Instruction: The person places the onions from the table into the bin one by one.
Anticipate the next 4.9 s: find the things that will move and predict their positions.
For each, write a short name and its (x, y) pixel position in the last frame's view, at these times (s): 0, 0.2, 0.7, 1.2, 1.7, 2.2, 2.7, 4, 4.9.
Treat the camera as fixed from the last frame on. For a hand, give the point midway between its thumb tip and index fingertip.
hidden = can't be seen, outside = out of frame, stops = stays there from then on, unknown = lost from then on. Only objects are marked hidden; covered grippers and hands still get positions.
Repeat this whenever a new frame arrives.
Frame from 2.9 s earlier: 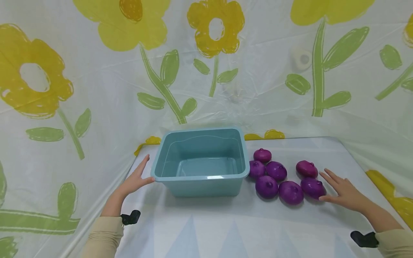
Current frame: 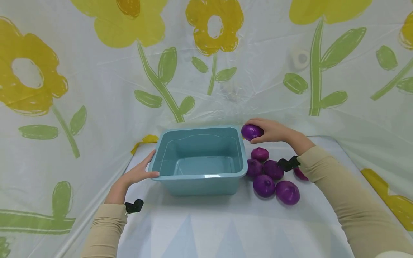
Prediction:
purple onion: (252, 132) (241, 133) (224, 141) (210, 170) stops
purple onion: (287, 192) (287, 192) (287, 192) (287, 192) (287, 192) (287, 192) (288, 193) (291, 170) (270, 142)
right hand: (247, 134) (235, 136) (218, 143) (226, 138) (269, 145) (288, 178) (283, 192) (287, 170) (266, 143)

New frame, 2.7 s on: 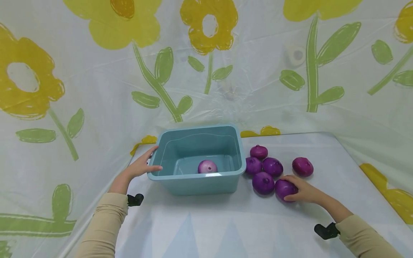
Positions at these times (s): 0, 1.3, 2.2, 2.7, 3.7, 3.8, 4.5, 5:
purple onion: (286, 190) (288, 167) (267, 140) (244, 137) (225, 169) stops
right hand: (282, 189) (285, 167) (263, 141) (241, 138) (220, 143) (221, 143) (243, 146) (260, 166)

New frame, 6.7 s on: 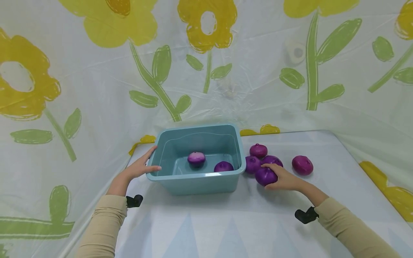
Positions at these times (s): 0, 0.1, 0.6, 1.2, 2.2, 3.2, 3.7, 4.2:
purple onion: (266, 175) (267, 174) (268, 162) (266, 145) (232, 133) (177, 174) stops
right hand: (263, 178) (264, 175) (265, 162) (263, 145) (229, 133) (216, 132) (252, 130) (271, 145)

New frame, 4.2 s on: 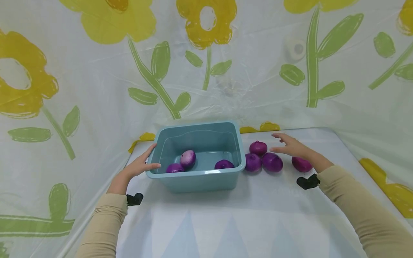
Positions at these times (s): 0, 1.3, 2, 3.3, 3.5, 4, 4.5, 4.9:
purple onion: (272, 162) (274, 158) (276, 136) (227, 125) (219, 129) (209, 137) (207, 168) (207, 168)
right hand: (271, 142) (272, 158) (274, 136) (224, 123) (216, 126) (205, 133) (210, 131) (226, 126)

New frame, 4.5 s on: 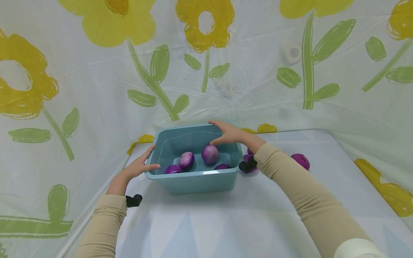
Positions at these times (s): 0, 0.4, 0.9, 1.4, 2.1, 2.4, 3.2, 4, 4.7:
purple onion: (249, 162) (249, 162) (249, 162) (249, 162) (251, 166) (250, 167) (258, 154) (257, 135) (243, 123)
right hand: (208, 132) (224, 127) (245, 139) (247, 159) (248, 168) (247, 168) (256, 155) (255, 135) (240, 123)

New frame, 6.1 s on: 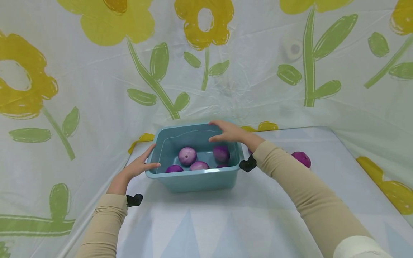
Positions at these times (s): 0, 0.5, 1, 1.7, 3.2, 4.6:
magenta onion: (301, 160) (301, 160) (301, 160) (301, 160) (299, 156) (273, 122)
right hand: (208, 132) (224, 124) (259, 124) (292, 140) (297, 157) (270, 122)

